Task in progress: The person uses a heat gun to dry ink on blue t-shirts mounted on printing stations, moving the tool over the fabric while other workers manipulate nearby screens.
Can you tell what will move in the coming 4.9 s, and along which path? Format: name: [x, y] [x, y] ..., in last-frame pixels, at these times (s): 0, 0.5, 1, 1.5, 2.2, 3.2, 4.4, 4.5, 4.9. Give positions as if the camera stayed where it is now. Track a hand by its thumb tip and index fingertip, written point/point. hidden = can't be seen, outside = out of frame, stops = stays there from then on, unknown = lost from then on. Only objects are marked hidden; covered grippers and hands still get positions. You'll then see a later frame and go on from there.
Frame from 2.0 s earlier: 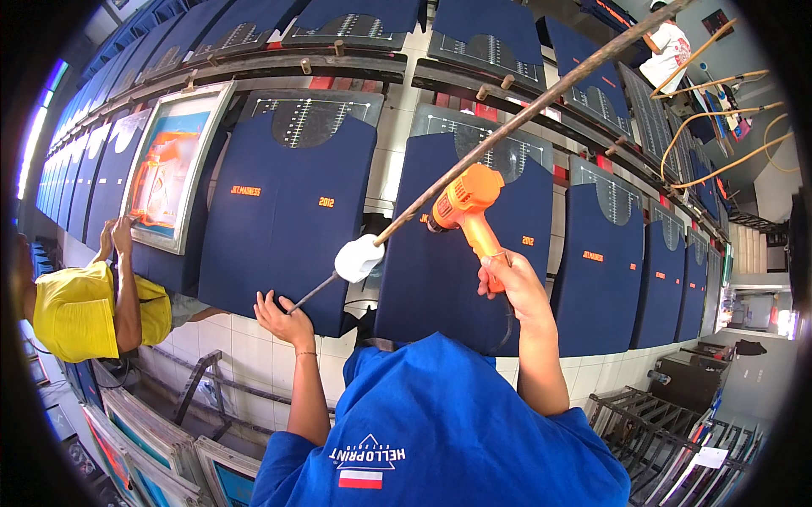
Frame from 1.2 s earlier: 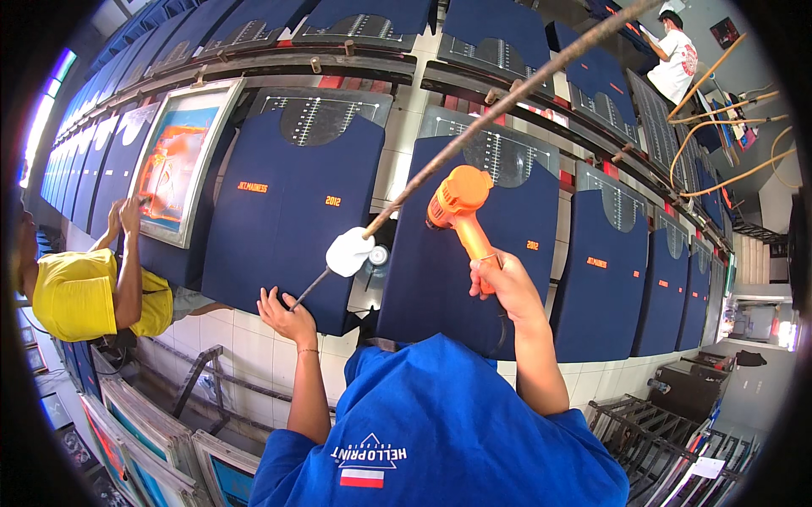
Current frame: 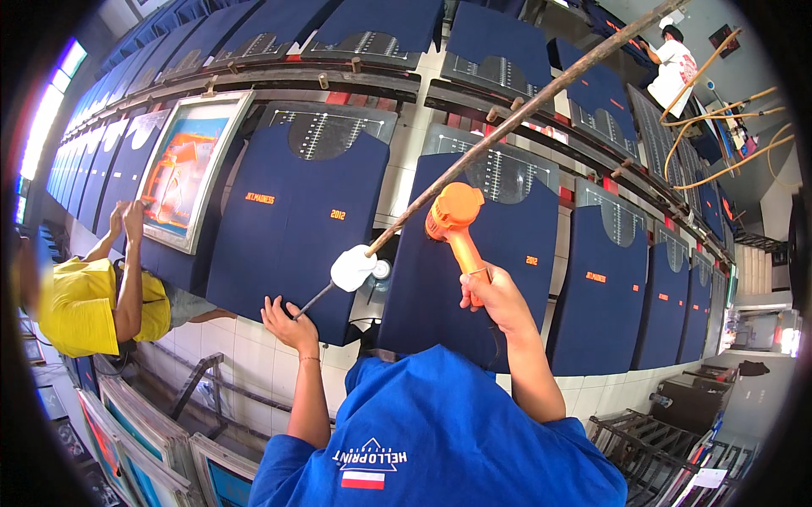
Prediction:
orange heat gun: [455, 222] [480, 228] [482, 230] [512, 291] [319, 255] [215, 173] stops
power cord with white socket: [354, 267] [347, 262] [317, 243] [278, 239] [151, 191] [236, 186] [244, 205] [240, 200] [252, 218]
left hand: [288, 306]/[278, 299] [287, 306]/[278, 299] [281, 302]/[273, 295] [249, 317]/[240, 308] [138, 260]/[134, 251] [166, 249]/[160, 248] [174, 272]/[169, 265] stops
right hand: [464, 275]/[465, 280] [485, 282]/[484, 285] [479, 283]/[475, 285] [496, 357]/[484, 334] [299, 324]/[307, 304] [213, 207]/[224, 214] [217, 213]/[227, 219] stops

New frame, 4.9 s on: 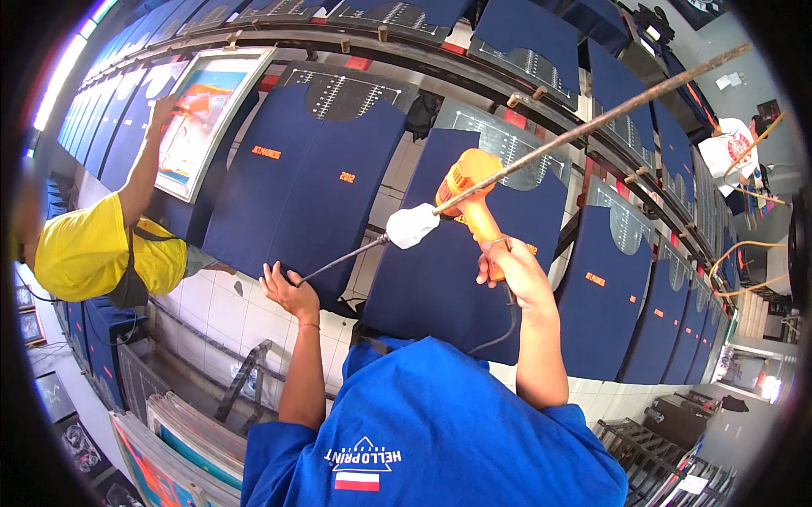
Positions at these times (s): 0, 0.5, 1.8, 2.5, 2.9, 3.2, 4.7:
orange heat gun: [472, 195] [475, 196] [489, 206] [497, 210] [500, 208] [500, 213] [538, 251]
power cord with white socket: [412, 224] [410, 216] [412, 231] [407, 230] [412, 228] [415, 227] [408, 191]
right hand: [479, 244]/[477, 249] [476, 249]/[474, 254] [490, 258]/[487, 262] [499, 260]/[495, 261] [501, 262]/[498, 264] [499, 267]/[494, 267] [501, 304]/[502, 282]

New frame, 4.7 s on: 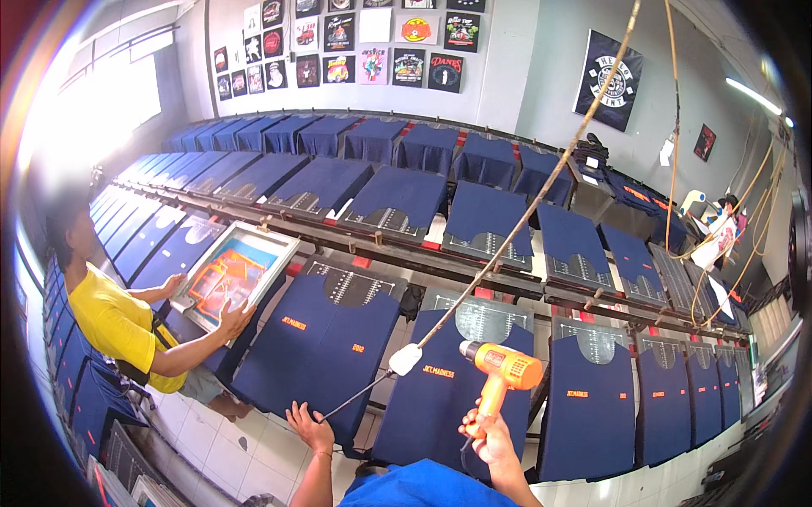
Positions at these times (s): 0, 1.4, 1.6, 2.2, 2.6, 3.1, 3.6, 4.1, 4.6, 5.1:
orange heat gun: [500, 373] [311, 351] [292, 332] [276, 291] [273, 290] [272, 291] [273, 290] [274, 293] [278, 295] [282, 296]
power cord with white socket: [405, 359] [232, 263] [231, 296] [248, 325] [243, 311] [246, 321] stops
left hand: [314, 415]/[305, 405] [169, 313]/[168, 304] [181, 335]/[178, 327] [190, 343]/[184, 339] stops
right hand: [480, 415]/[479, 402] [296, 396]/[301, 385] [279, 369]/[289, 364] [271, 317]/[279, 322] [269, 314]/[276, 320] [268, 314]/[277, 322] [268, 316]/[275, 322] [270, 317]/[278, 324] [273, 319]/[281, 325] [276, 322]/[283, 327]

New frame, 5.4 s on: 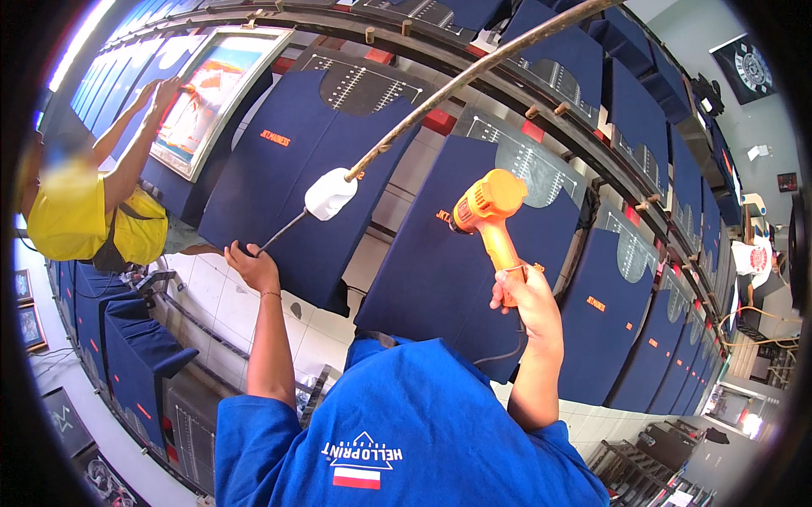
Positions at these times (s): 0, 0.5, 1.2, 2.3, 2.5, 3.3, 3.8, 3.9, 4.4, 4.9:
orange heat gun: [490, 214] [496, 216] [502, 220] [509, 226] [510, 226] [500, 223] [473, 204] [504, 214] [414, 244] [235, 171]
power cord with white socket: [331, 193] [331, 195] [329, 193] [326, 191] [326, 192] [333, 191] [342, 176] [347, 173] [300, 180] [210, 129]
left hand: [248, 245]/[235, 242] [248, 245]/[234, 242] [247, 245]/[234, 242] [248, 244]/[234, 242] [248, 245]/[233, 242] [248, 246]/[235, 241] [250, 243]/[238, 238] [250, 245]/[238, 239] [203, 237]/[193, 227] [143, 192]/[138, 183]
right hand: [497, 272]/[496, 273] [499, 274]/[497, 271] [504, 277]/[503, 276] [513, 281]/[511, 282] [514, 282]/[511, 283] [503, 282]/[501, 282] [482, 265]/[479, 265] [499, 274]/[495, 271] [407, 319]/[406, 298] [231, 225]/[249, 226]

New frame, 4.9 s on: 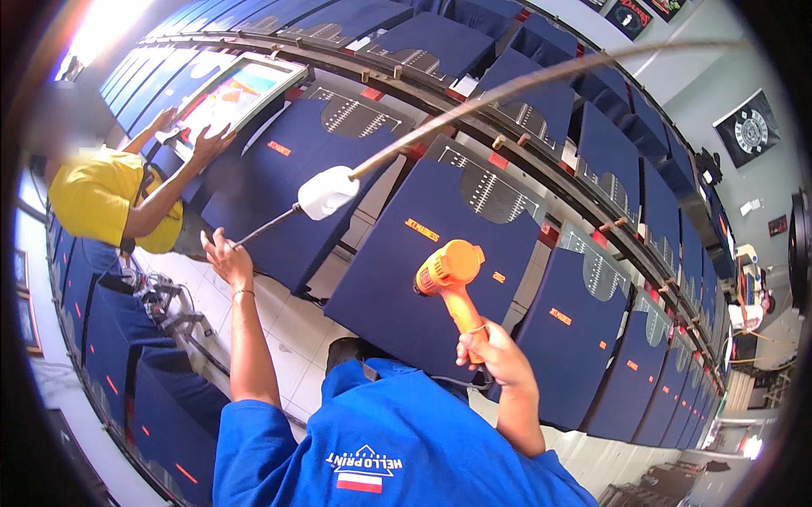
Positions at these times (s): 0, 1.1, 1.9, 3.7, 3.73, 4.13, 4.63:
orange heat gun: [452, 279] [427, 196] [427, 196] [445, 204] [444, 205] [448, 208] [454, 211]
power cord with white socket: [327, 193] [316, 215] [323, 228] [325, 218] stops
left hand: [228, 243]/[222, 230] [246, 240]/[238, 234] stops
right hand: [466, 334]/[461, 331] [429, 236]/[432, 244] [429, 236]/[430, 243] [443, 249]/[444, 254] [442, 250]/[443, 255] [447, 253]/[448, 256] [457, 253]/[456, 258]

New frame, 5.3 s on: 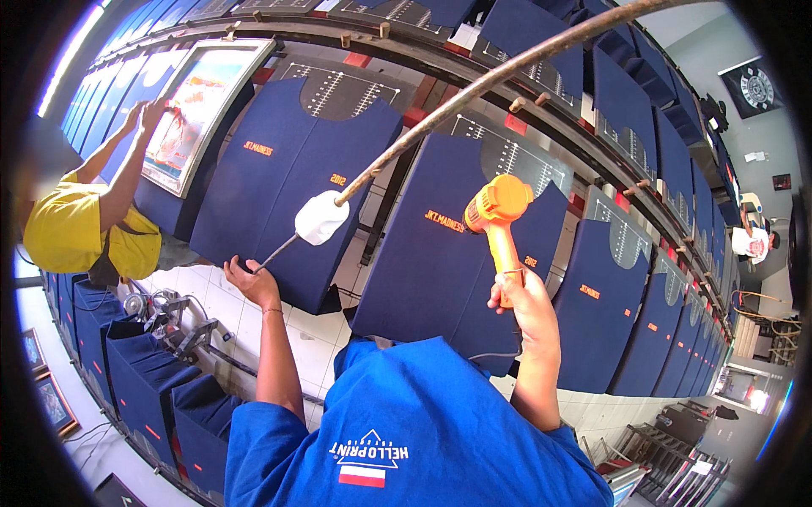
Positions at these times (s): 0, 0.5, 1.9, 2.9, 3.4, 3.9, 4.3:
orange heat gun: [496, 217] [497, 219] [462, 214] [494, 226] [379, 262] [239, 209] [212, 140]
power cord with white socket: [322, 217] [320, 217] [328, 199] [284, 229] [181, 149] [161, 135] [188, 128]
left hand: [247, 262]/[235, 258] [247, 262]/[235, 258] [247, 261]/[234, 256] [235, 294]/[225, 283] [148, 236]/[140, 224] [141, 200]/[135, 200] [147, 199]/[141, 205]
right hand: [501, 272]/[497, 275] [507, 275]/[503, 275] [471, 277]/[467, 270] [475, 278]/[470, 267] [374, 333]/[368, 308] [225, 270]/[242, 256] [198, 191]/[221, 192]

